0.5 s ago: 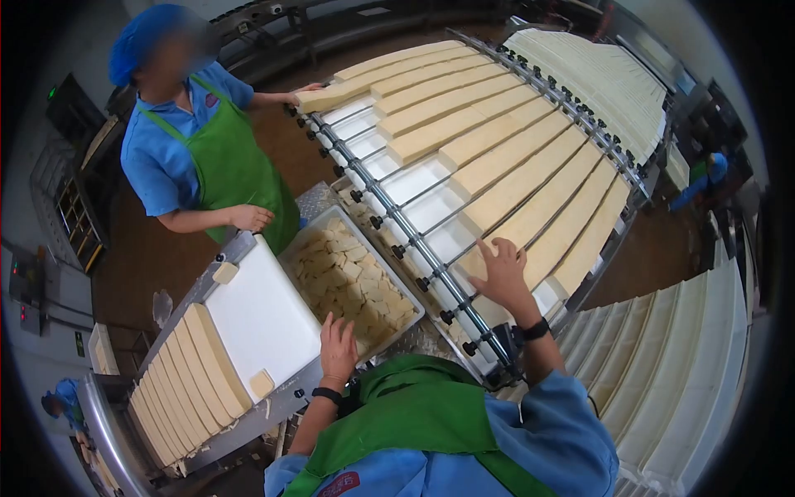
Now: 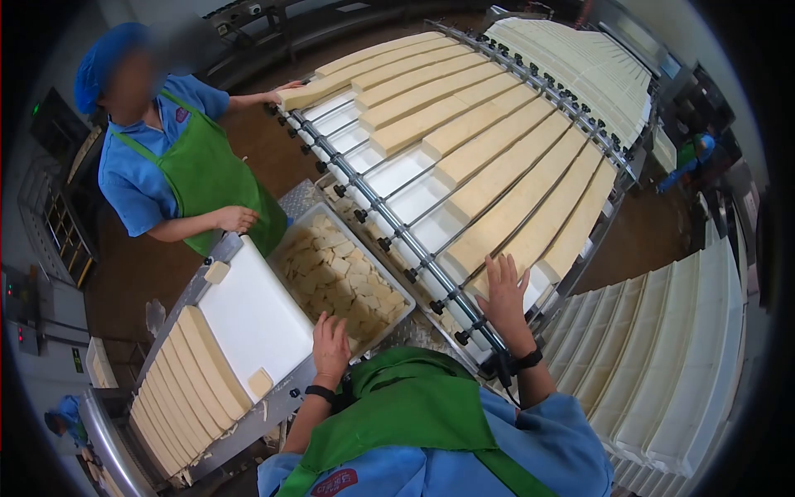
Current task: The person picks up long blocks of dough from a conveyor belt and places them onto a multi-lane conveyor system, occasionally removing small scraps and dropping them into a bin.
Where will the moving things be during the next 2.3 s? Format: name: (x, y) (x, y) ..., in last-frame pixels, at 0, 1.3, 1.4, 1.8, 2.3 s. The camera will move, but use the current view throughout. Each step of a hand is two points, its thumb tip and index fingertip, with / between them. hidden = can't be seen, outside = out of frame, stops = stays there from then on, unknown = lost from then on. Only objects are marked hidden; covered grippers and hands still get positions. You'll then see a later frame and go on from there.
long pale dough block: (215, 364) (196, 361) (198, 361) (213, 345) (250, 333)
left hand: (342, 335)/(344, 321) (248, 392)/(224, 401) (249, 390)/(223, 400) (251, 381)/(224, 382) (262, 378)/(235, 368)
right hand: (477, 298)/(489, 257) (196, 321)/(187, 310) (195, 320)/(190, 307) (224, 297)/(227, 279) (263, 301)/(271, 279)

